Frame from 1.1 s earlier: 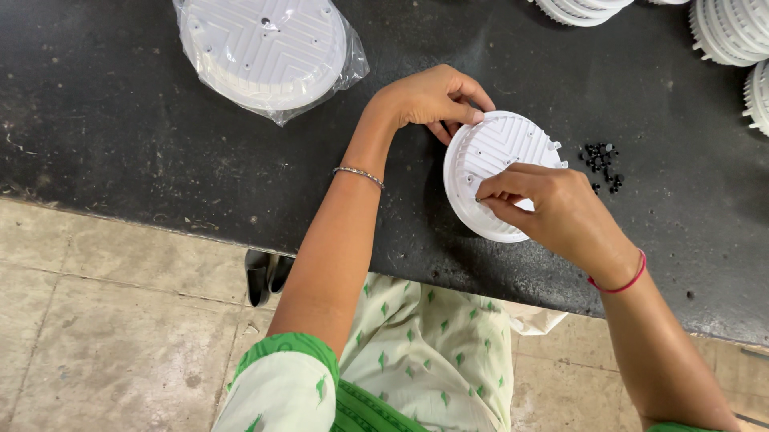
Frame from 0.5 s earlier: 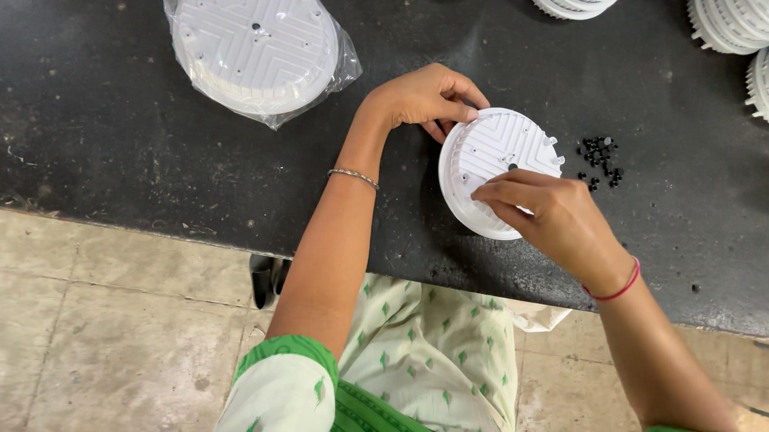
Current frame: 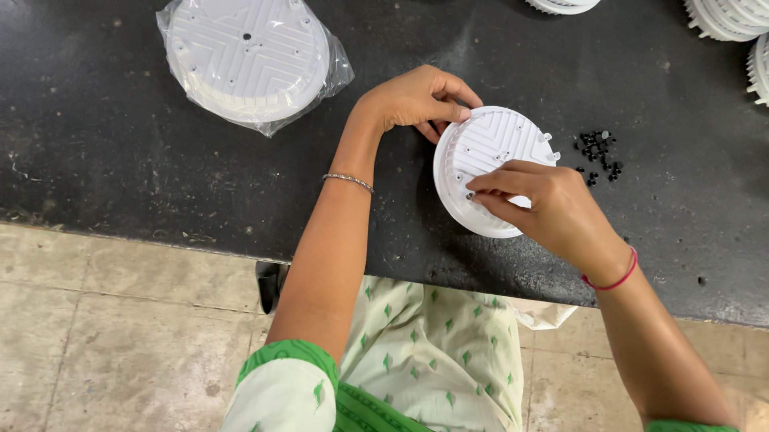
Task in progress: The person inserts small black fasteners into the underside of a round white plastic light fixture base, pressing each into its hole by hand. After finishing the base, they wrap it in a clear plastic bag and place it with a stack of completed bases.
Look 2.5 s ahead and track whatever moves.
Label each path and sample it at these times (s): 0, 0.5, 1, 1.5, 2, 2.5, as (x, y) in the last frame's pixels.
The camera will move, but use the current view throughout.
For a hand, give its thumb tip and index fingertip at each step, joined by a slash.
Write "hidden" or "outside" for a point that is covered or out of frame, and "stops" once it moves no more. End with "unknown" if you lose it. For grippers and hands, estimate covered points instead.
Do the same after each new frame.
round white plastic fixture base: (494, 170) (484, 172) (483, 171) (444, 144) outside outside
left hand: (465, 115)/(477, 108) (460, 115)/(470, 110) (454, 101)/(450, 111) (427, 84)/(426, 93) outside outside
right hand: (482, 200)/(475, 187) (475, 201)/(472, 191) (553, 220)/(551, 209) (580, 236)/(576, 228) (566, 231)/(564, 220) (562, 229)/(560, 218)

